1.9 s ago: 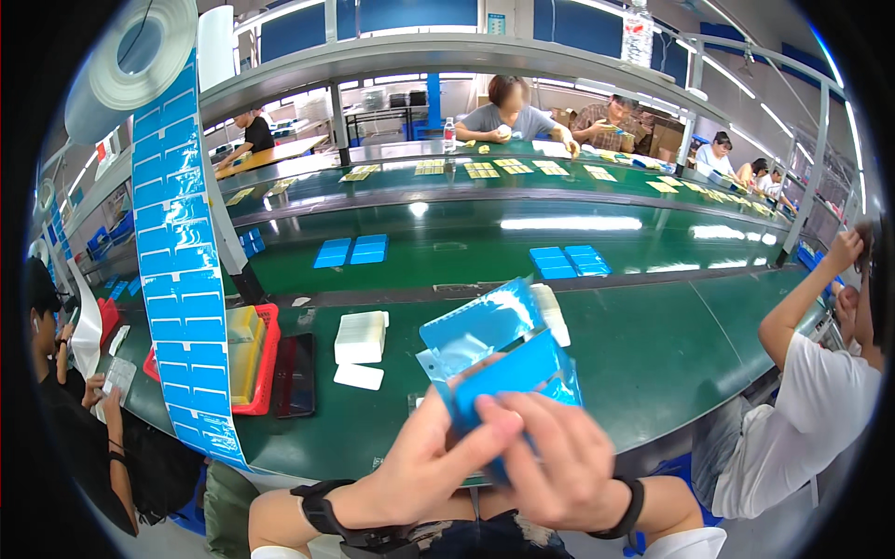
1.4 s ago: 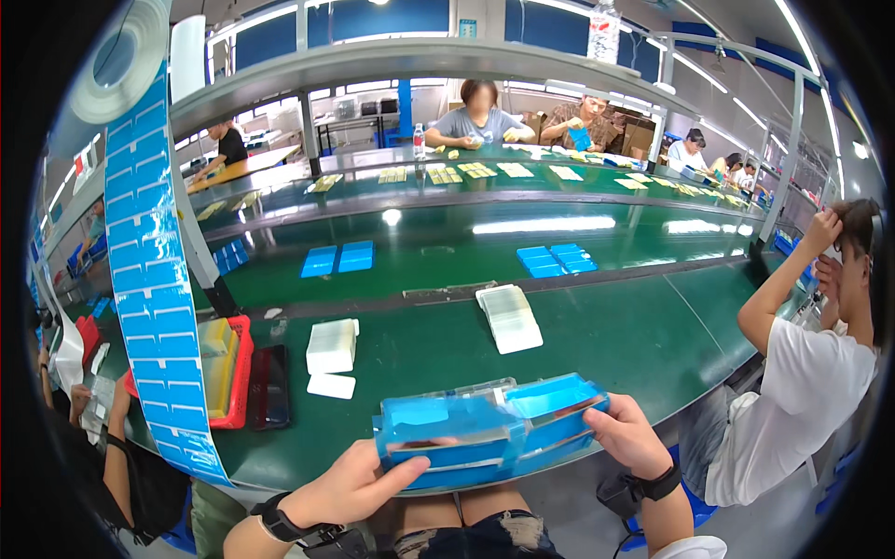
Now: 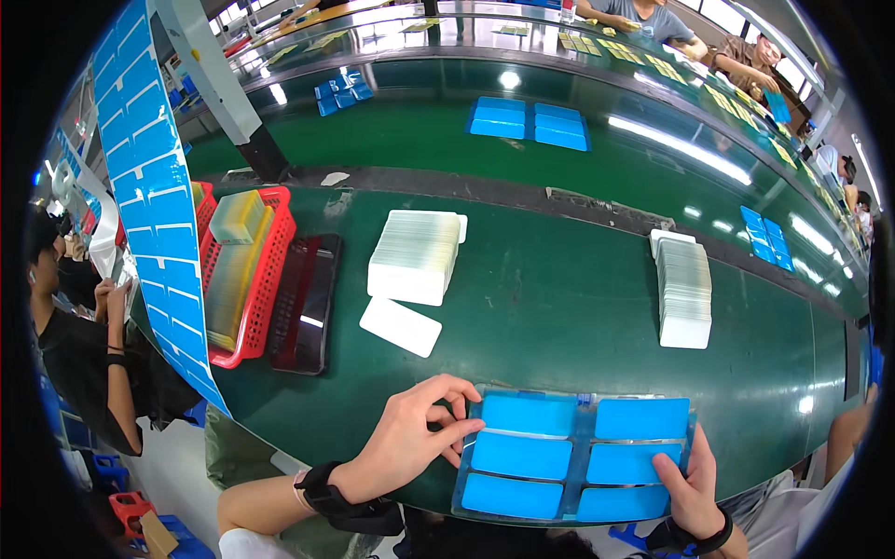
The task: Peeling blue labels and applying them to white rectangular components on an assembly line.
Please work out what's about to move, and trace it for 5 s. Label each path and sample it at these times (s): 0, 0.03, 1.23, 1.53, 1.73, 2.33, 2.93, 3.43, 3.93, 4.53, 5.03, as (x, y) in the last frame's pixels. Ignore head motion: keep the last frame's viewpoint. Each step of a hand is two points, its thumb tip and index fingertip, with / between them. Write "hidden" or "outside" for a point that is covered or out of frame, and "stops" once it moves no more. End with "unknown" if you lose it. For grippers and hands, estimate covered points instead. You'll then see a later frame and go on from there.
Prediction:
blue label sheet: (576, 456) (576, 455) (574, 460) (569, 457) (567, 456) (560, 460) (569, 429) (721, 187) stops
white rectangular card: (400, 327) (400, 327) (400, 327) (400, 327) (400, 327) (400, 327) (400, 327) (400, 327) (394, 342) (411, 365) (520, 410)
white rectangular card: hidden hidden hidden hidden hidden hidden hidden hidden (670, 345) (658, 399) (613, 414)
left hand: (482, 426)/(476, 405) (482, 425)/(476, 405) (474, 429)/(473, 418) (467, 423)/(469, 409) (459, 440)/(478, 427) (530, 448)/(556, 441) (290, 391)/(299, 357) (353, 377)/(362, 336) (375, 363)/(392, 340) (391, 388)/(404, 369) (501, 458)/(537, 425)
right hand: (657, 457)/(665, 416) (658, 457)/(666, 416) (652, 467)/(664, 419) (647, 464)/(661, 416) (645, 461)/(660, 412) (645, 461)/(653, 423) (762, 390)/(750, 327) (713, 286)/(719, 256) (674, 372)/(669, 341) (667, 429)/(670, 396) (567, 481)/(598, 424)

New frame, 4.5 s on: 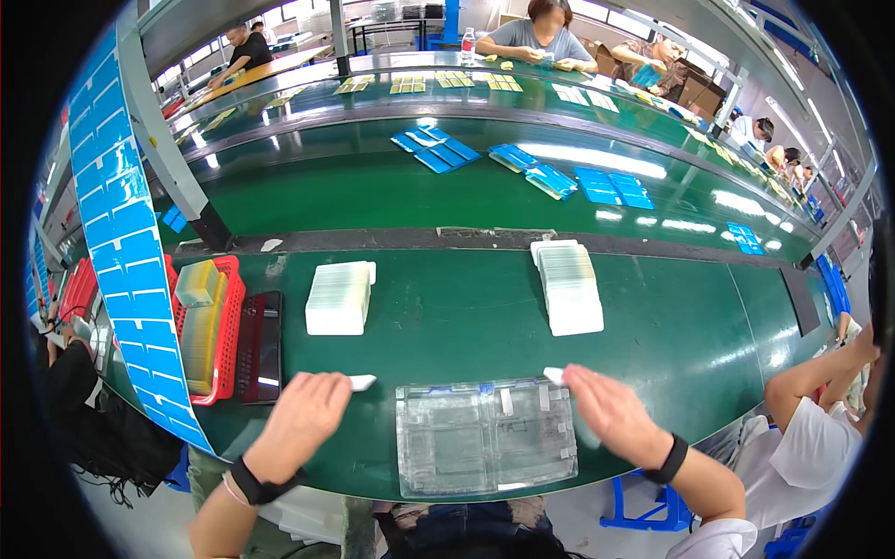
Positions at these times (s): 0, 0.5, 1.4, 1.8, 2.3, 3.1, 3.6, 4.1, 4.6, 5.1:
white rectangular card: (347, 383) (441, 407) stops
white rectangular card: (566, 380) (526, 400) stops
left hand: (336, 405)/(343, 387) (436, 450)/(458, 417) (391, 540)/(380, 525) outside (403, 542)/(407, 536) (405, 512)/(406, 505) (378, 550)/(378, 540) outside outside (333, 535)/(350, 506)
right hand: (581, 402)/(572, 373) (503, 464)/(514, 410) (602, 499)/(595, 498) unknown

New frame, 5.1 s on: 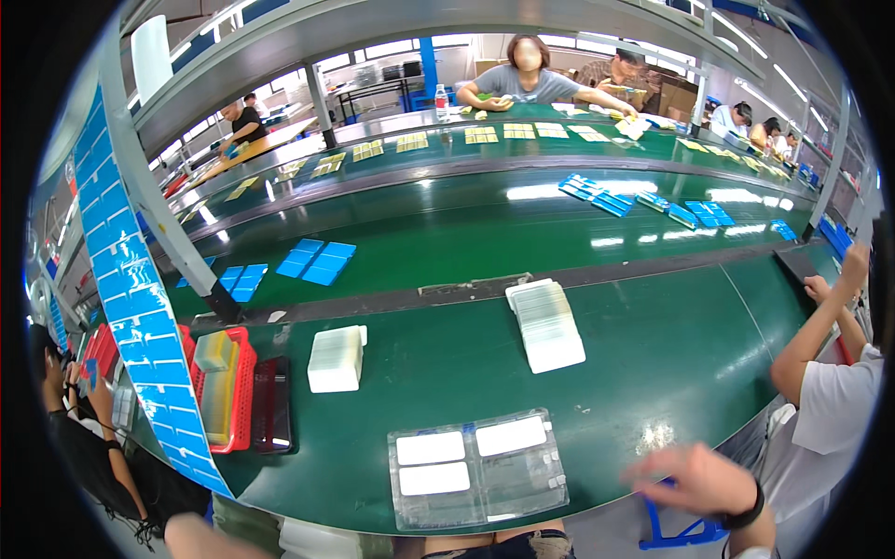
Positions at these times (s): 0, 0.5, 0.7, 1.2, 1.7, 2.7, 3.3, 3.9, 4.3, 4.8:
blue label sheet: hidden hidden hidden hidden hidden hidden hidden (190, 414) (190, 414) (257, 481)
long backing strip of blue labels: (129, 293) (129, 293) (129, 293) (129, 293) (129, 293) (129, 293) (129, 293) (163, 322) (160, 324) (124, 419)
white rectangular card: hidden (349, 389) (345, 394) (370, 433) (447, 503) (439, 506) stops
white rectangular card: hidden (571, 367) (574, 374) (575, 376) (524, 462) stops
white rectangular card: hidden hidden hidden hidden hidden (540, 499) (513, 497) (525, 497) stops
left hand: (323, 544)/(341, 522) (353, 411)/(355, 387) (348, 413)/(352, 393) (372, 460)/(381, 437) (462, 555)/(459, 511) (427, 513)/(434, 465) (380, 525)/(375, 472) (199, 465)/(181, 452) (210, 473)/(188, 458) (226, 543)/(211, 518)
right hand: (641, 497)/(630, 480) (582, 383)/(569, 358) (585, 390)/(572, 367) (591, 406)/(573, 389) (507, 516)/(520, 475) (562, 519)/(551, 497) (509, 501)/(522, 454) (499, 534)/(496, 504) (449, 529)/(454, 488) (289, 533)/(260, 503)

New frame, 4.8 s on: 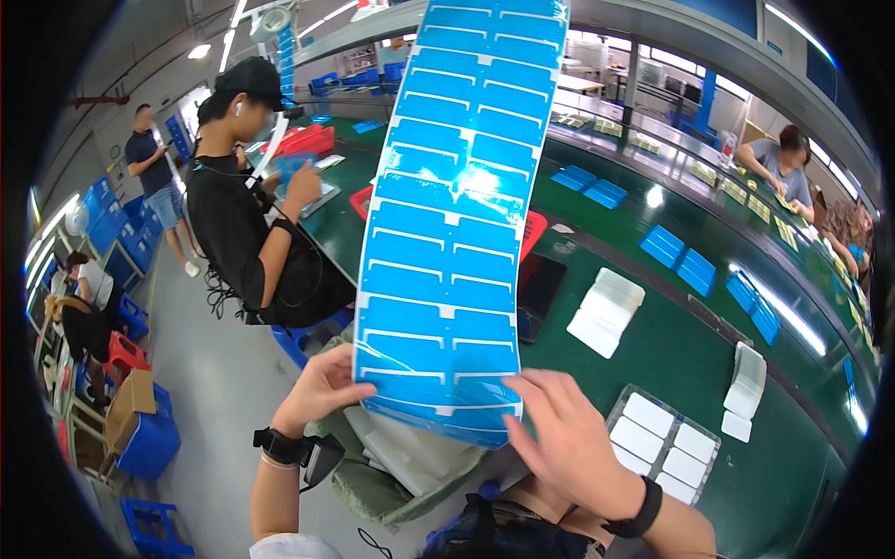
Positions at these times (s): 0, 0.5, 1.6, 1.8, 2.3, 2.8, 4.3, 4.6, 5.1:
blue label sheet: (442, 349) (442, 357) (773, 419) (779, 441) (728, 447) (652, 461) stops
long backing strip of blue labels: (459, 210) (436, 191) (453, 159) (465, 152) stops
left hand: (373, 390)/(378, 358) (395, 438)/(389, 408) (398, 350)/(403, 312) (702, 451)/(709, 422) (729, 423)/(739, 409) (607, 417)/(601, 420) (622, 412)/(616, 411) (614, 422)/(616, 413) (583, 456)/(583, 452)
right hand: (511, 424)/(516, 382) (381, 419)/(403, 402) (802, 437)/(796, 438) (762, 490)/(774, 482) (767, 480)/(792, 459) (714, 485)/(717, 478) (720, 475)/(722, 464) (717, 479)/(720, 468) (713, 478)/(718, 468)

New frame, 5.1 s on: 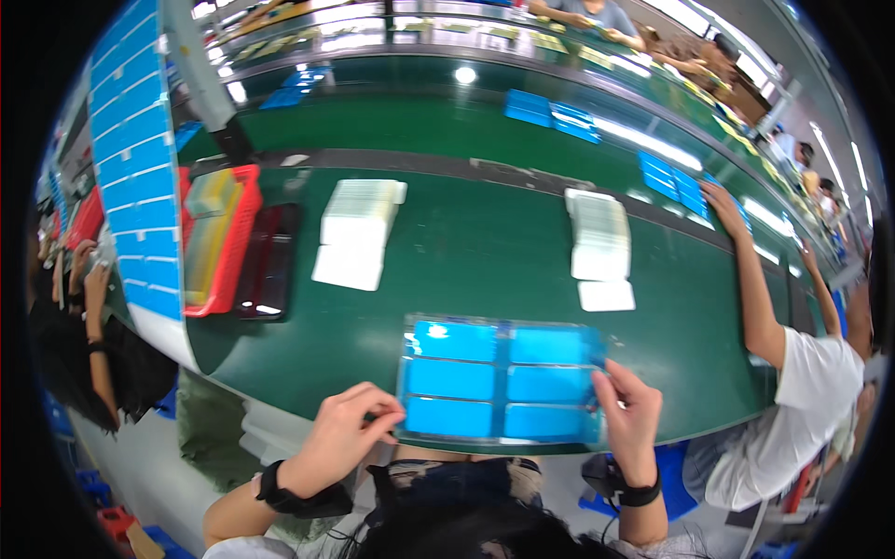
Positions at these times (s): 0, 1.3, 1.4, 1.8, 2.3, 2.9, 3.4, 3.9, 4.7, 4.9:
blue label sheet: (501, 380) (503, 381) (501, 382) (500, 380) (502, 379) (499, 376) (566, 112) (665, 123) stops
white rectangular card: (345, 273) (345, 273) (345, 273) (345, 273) (345, 273) (345, 273) (345, 273) (350, 280) (455, 346) (458, 344)
white rectangular card: hidden hidden hidden hidden hidden hidden hidden (604, 299) (560, 355) (559, 350)
white rectangular card: (606, 295) (606, 295) (606, 295) (606, 295) (606, 295) (606, 295) (606, 295) (606, 303) (624, 326) (624, 326)
left hand: (401, 417)/(402, 411) (404, 441)/(425, 428) (407, 443)/(431, 430) (416, 422)/(433, 406) (421, 373)/(439, 362) (366, 355)/(377, 327) (330, 311)/(337, 281) (341, 302)/(350, 274) (442, 384)/(459, 360) (442, 390)/(463, 355)
right hand: (597, 377)/(599, 359) (574, 442)/(582, 422) (565, 455)/(574, 434) (558, 428)/(573, 407) (554, 382)/(576, 373) (534, 365)/(548, 330) (649, 111)/(643, 116) (605, 337)/(603, 300) (556, 387)/(549, 359) (554, 393)/(541, 364)

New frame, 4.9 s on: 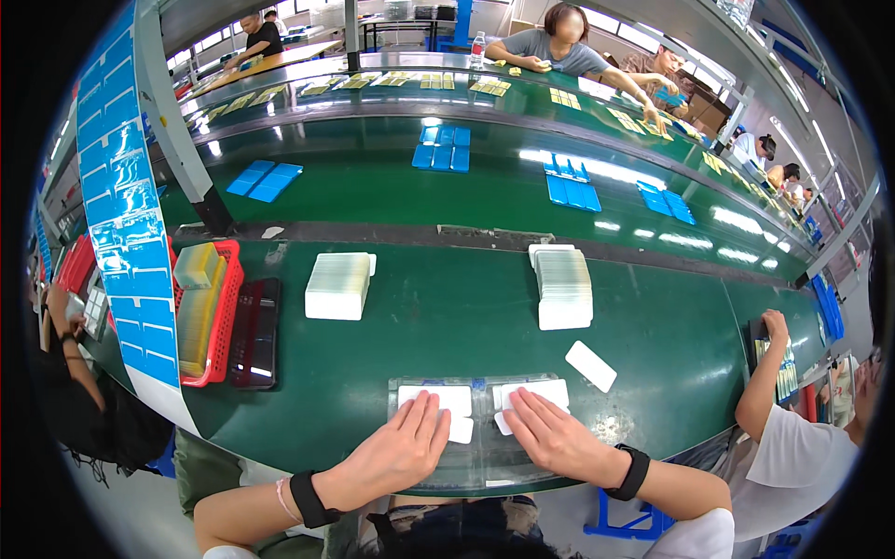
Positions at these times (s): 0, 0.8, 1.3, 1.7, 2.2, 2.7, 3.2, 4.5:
white rectangular card: (524, 419) (527, 419) (516, 432) (505, 431) (520, 429) stops
white rectangular card: (590, 366) (590, 366) (590, 366) (590, 366) (590, 366) (590, 366) (594, 371) (525, 460)
white rectangular card: hidden hidden hidden hidden hidden (337, 303) (322, 329) (439, 463)
left hand: (425, 442)/(441, 410) (426, 459)/(446, 427) (445, 503)/(437, 447) (453, 497)/(460, 442) (489, 500)/(499, 444) (361, 397)/(364, 364) (328, 360)/(334, 328) (480, 513)/(464, 471)
right hand: (531, 435)/(515, 410) (540, 443)/(525, 420) (513, 475)/(512, 446) (545, 439)/(534, 411) (559, 422)/(545, 389) (538, 433)/(525, 403) (589, 391)/(585, 371) (496, 501)/(503, 468)

